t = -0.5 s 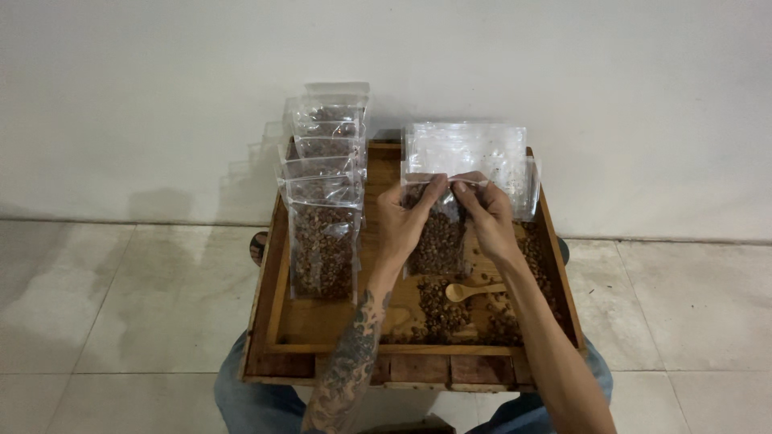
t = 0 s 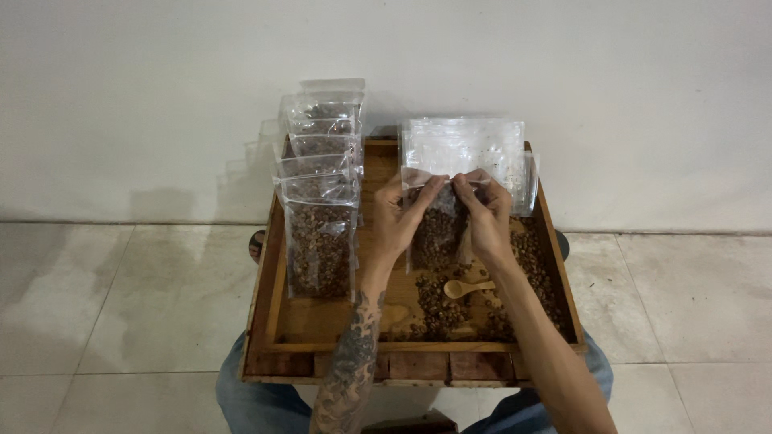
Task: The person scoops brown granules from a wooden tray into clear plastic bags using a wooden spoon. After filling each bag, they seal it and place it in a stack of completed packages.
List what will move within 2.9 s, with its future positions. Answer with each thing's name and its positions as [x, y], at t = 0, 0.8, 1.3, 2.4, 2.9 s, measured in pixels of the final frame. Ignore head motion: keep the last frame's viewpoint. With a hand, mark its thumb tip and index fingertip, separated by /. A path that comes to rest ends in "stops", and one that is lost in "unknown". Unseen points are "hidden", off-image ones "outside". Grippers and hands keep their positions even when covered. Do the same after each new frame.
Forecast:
right hand: [460, 172]/[451, 190] [486, 171]/[465, 196] [482, 173]/[461, 198] [442, 193]/[447, 194] [449, 190]/[451, 185]

